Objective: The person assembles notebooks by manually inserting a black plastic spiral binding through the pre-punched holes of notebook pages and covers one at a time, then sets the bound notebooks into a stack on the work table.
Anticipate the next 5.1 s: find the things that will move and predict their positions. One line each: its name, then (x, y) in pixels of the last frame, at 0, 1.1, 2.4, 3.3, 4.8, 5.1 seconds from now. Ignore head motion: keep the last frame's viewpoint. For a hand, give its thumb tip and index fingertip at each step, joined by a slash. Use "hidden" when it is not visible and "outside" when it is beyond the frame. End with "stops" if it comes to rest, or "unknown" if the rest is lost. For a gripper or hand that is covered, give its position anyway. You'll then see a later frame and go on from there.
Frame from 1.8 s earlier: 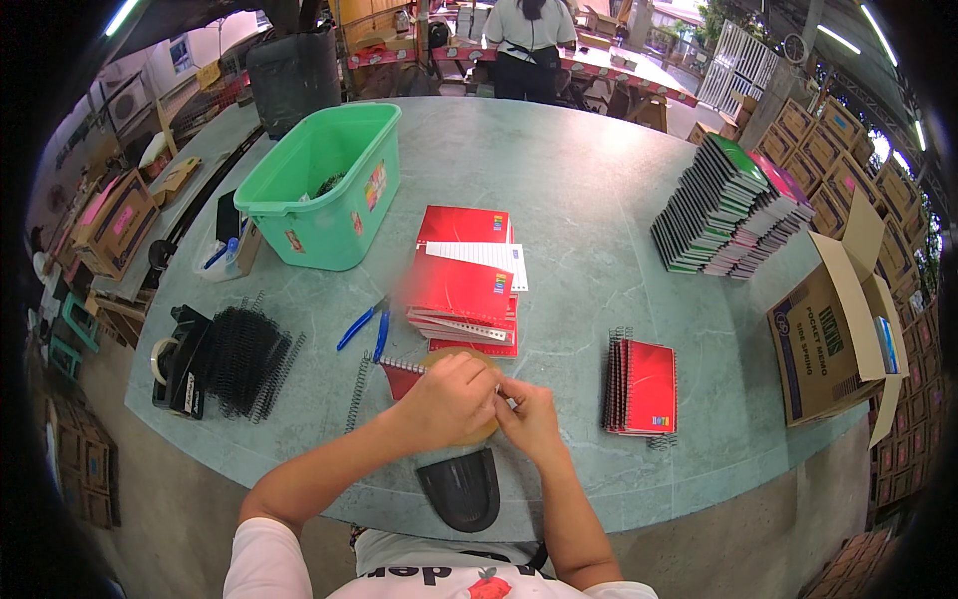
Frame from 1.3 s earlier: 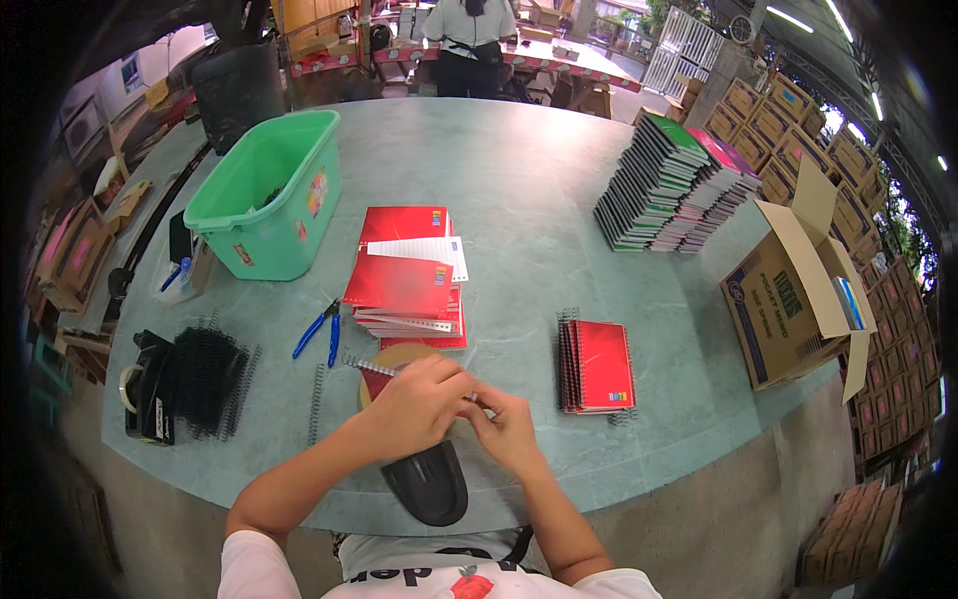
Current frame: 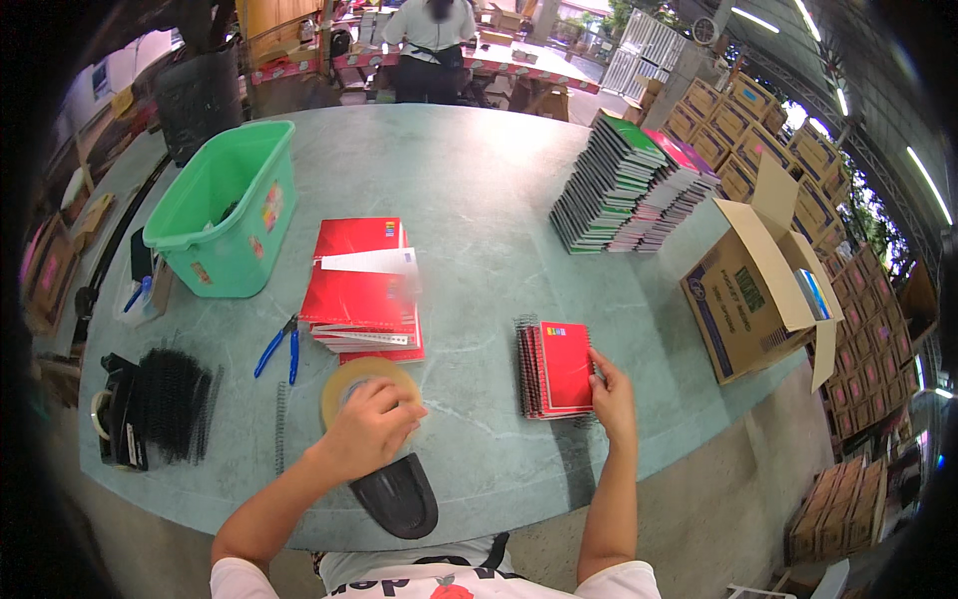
red spiral notebook: (356, 297) (384, 405) (370, 390) (367, 383) (381, 378) (370, 383)
black rubber sole piece: (398, 497) (398, 497) (398, 497) (398, 497) (302, 410) (289, 378)
left hand: (414, 428)/(422, 408) (342, 404)/(339, 384) (296, 408)/(284, 398) (323, 390)/(326, 399) (295, 406)/(290, 353) (294, 384)/(292, 341)
right hand: (593, 378)/(598, 351) (423, 401)/(427, 375) (351, 395)/(344, 382) (354, 385)/(334, 372) (389, 383)/(384, 371) (387, 385)/(382, 371)

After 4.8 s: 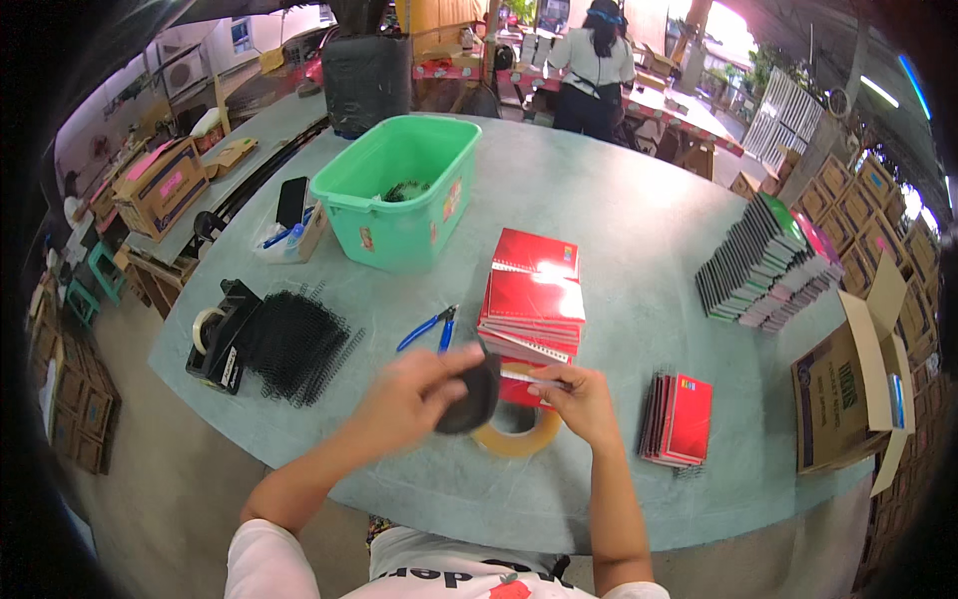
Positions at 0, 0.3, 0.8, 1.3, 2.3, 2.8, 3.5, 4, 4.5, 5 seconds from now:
red spiral notebook: (527, 383) (520, 385) (514, 378) (501, 376) (501, 371) (500, 371) (522, 380) (527, 386) (524, 388) (542, 398)
black rubber sole piece: (467, 392) (468, 361) (501, 512) (491, 497) (496, 502) (489, 503) (480, 411) (520, 420) (513, 516) (507, 505)
black spiral coil: hidden hidden (482, 362) (493, 371) (471, 353) (465, 354) (498, 366) (502, 375) (494, 375) (529, 394)
left hand: (448, 387)/(465, 338) (458, 366)/(472, 327) (510, 488)/(509, 468) (489, 382)/(489, 370) (500, 499)/(508, 460) (492, 503)/(493, 464) (464, 405)/(478, 372) (507, 400)/(518, 369) (523, 491)/(519, 466) (531, 402)/(533, 379)
right hand: (533, 390)/(532, 378) (533, 391)/(532, 377) (538, 387)/(532, 370) (518, 388)/(512, 371) (507, 371)/(516, 360) (512, 371)/(521, 358) (543, 393)/(546, 380) (538, 403)/(536, 382) (541, 396)/(537, 378) (541, 407)/(541, 381)

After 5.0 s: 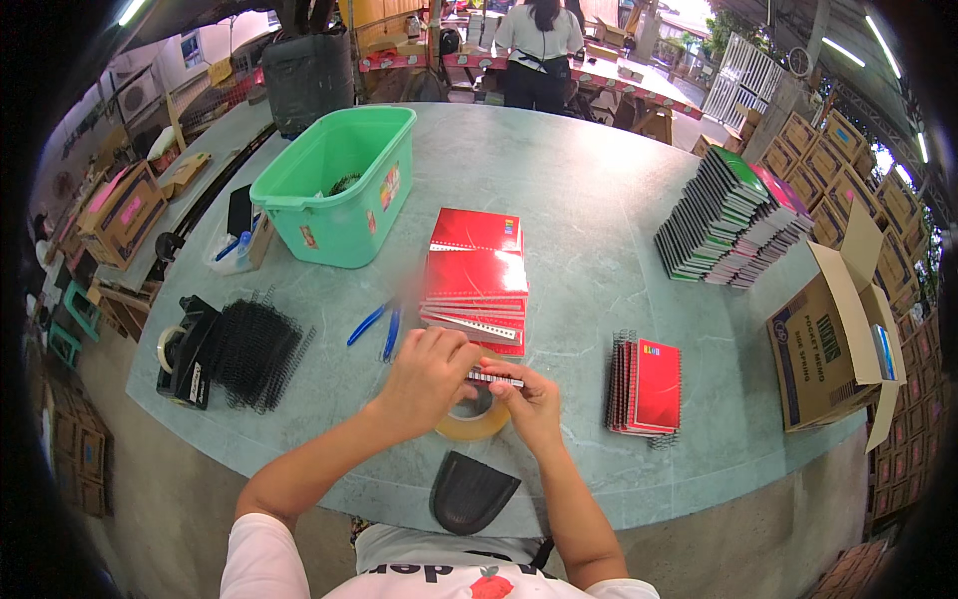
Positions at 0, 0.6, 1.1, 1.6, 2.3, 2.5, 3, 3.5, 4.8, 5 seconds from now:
red spiral notebook: (482, 379) (489, 373) (439, 359) (438, 356) (451, 380) (651, 341) (658, 380) stops
red spiral notebook: (474, 274) (474, 274) (474, 274) (474, 274) (474, 274) (474, 274) (474, 274) (480, 275) (454, 368) (452, 369)
black spiral coil: (476, 376) (469, 360) (434, 348) (439, 342) (423, 373) hidden hidden hidden hidden hidden
left hand: (478, 384)/(477, 361) (504, 381)/(501, 358) (516, 390)/(516, 375) (508, 390)/(512, 377) (519, 410)/(521, 386) (536, 549)/(562, 528) outside outside (414, 366)/(408, 366) (412, 363)/(409, 373)
right hand: (492, 389)/(489, 361) (501, 379)/(497, 368) (510, 385)/(503, 366) (506, 385)/(502, 373) (525, 397)/(520, 379) (656, 400)/(657, 372) (638, 383)/(681, 358) (512, 329)/(515, 298) (444, 367)/(442, 355) (441, 367)/(444, 359)

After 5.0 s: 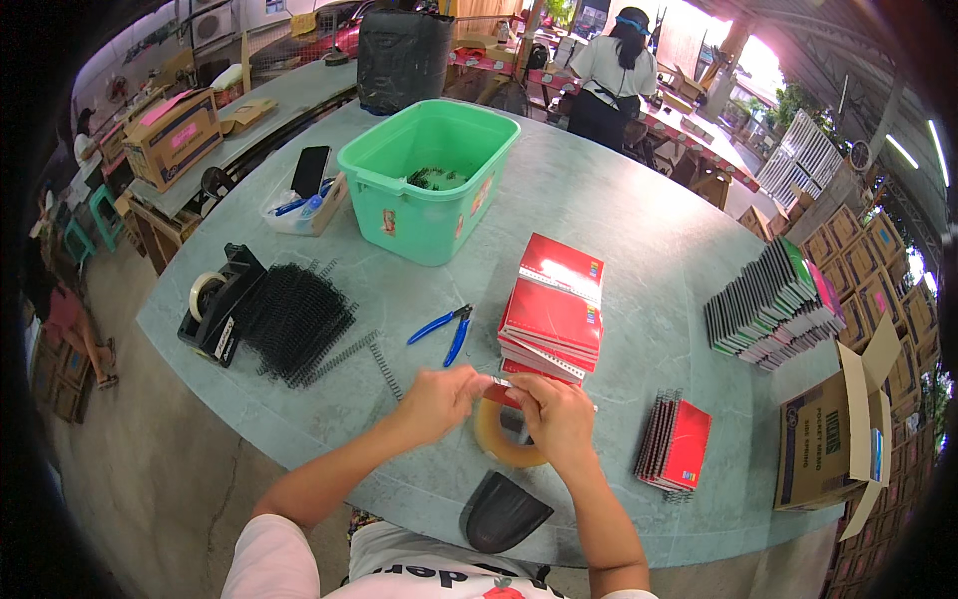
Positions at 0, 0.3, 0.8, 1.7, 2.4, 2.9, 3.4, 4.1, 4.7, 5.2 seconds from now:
red spiral notebook: (524, 395) (520, 399) (526, 395) (545, 399) (560, 415) (565, 418) (540, 408) (521, 394) (519, 384) (569, 413)
black rubber sole piece: (504, 512) (504, 512) (504, 512) (470, 390) (521, 415) (551, 420) (531, 511) (501, 521) stops
black spiral coil: (479, 382) (472, 378) (472, 377) (442, 344) hidden hidden (518, 398) (504, 378) (513, 370) (564, 405)
left hand: (488, 382)/(475, 389) (485, 379)/(471, 378) (473, 381)/(465, 370) (465, 420)/(476, 378) (501, 408)/(531, 383) (527, 405)/(547, 377) (536, 492)/(539, 470) (575, 434)/(585, 418) (585, 438)/(588, 419) (561, 423)/(563, 403)
right hand: (513, 391)/(516, 383) (512, 391)/(517, 384) (496, 380)/(507, 365) (561, 410)/(566, 395) (547, 418)/(551, 402) (545, 421)/(547, 403) (544, 423)/(543, 400) (563, 418)/(559, 409) (563, 422)/(563, 412) (580, 420)/(588, 405)

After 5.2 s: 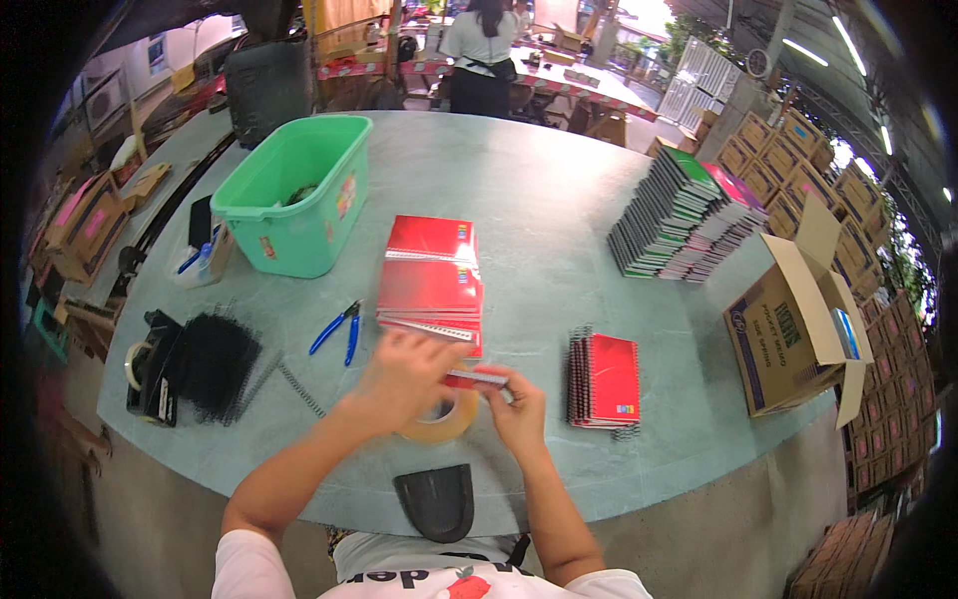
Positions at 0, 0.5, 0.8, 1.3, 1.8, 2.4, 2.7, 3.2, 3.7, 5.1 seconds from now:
red spiral notebook: (461, 379) (619, 365) (619, 384) stops
red spiral notebook: (430, 286) (430, 286) (430, 286) (430, 286) (452, 347) (431, 363) (422, 365) (418, 370) (412, 369) (422, 359)
black spiral coil: (302, 391) (302, 391) (302, 391) (302, 391) (302, 391) (309, 379) (315, 397) (329, 416) (326, 428) (368, 365)
left hand: (458, 390)/(454, 370) (511, 426)/(526, 396) (479, 421)/(492, 399) (448, 369)/(455, 344) (408, 384)/(417, 359) (313, 388)/(321, 380) (314, 392)/(328, 392) (328, 423)/(341, 420) (330, 399)/(310, 384) (376, 368)/(369, 355)
right hand: (486, 383)/(491, 367) (634, 366)/(643, 343) (642, 381)/(641, 368) (636, 376)/(650, 358) (458, 372)/(451, 350) (433, 367)/(414, 345) (421, 370)/(407, 348) (408, 375)/(397, 362) (398, 369)/(392, 358) (401, 356)/(399, 342)

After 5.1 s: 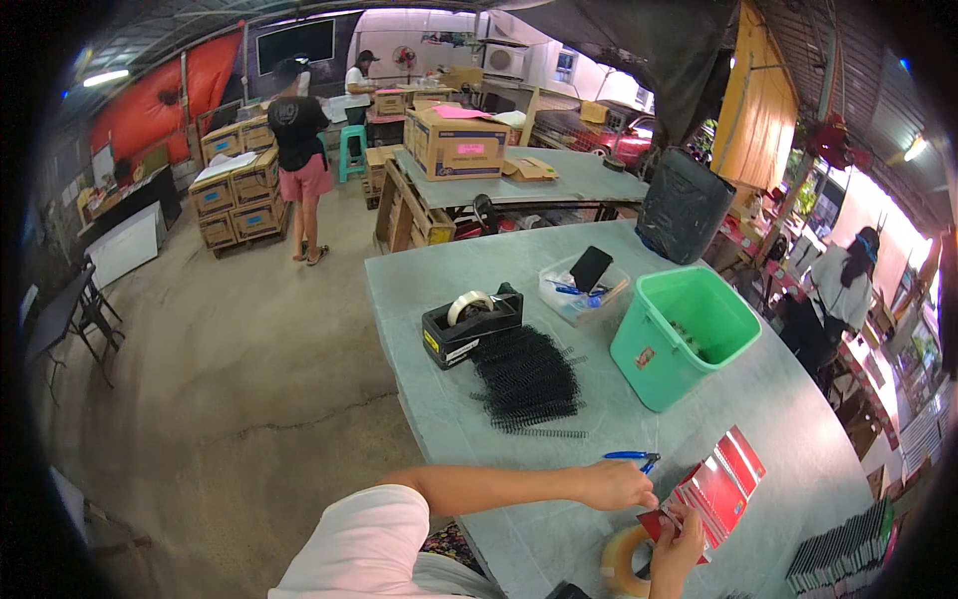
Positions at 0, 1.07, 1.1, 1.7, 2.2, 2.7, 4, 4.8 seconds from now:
red spiral notebook: (666, 529) (665, 536) (666, 539) (661, 548) (661, 555) (656, 561) (668, 561) (660, 524)
black rubber sole piece: (567, 592) hidden hidden (649, 496) (658, 519) (658, 543) (570, 583) hidden
black spiral coil: (647, 506) (622, 493) (619, 490) hidden hidden hidden hidden hidden
left hand: (648, 511)/(647, 498) outside outside (646, 518)/(671, 500) (652, 535)/(683, 520) (661, 542)/(690, 532) (672, 558)/(687, 544) (679, 564)/(691, 553)
right hand: (665, 518)/(673, 508) (677, 550)/(685, 544) (677, 549)/(685, 544) (666, 560)/(673, 551) (658, 559)/(668, 549) (650, 559)/(660, 545) (673, 565)/(678, 556) (682, 561)/(686, 556)

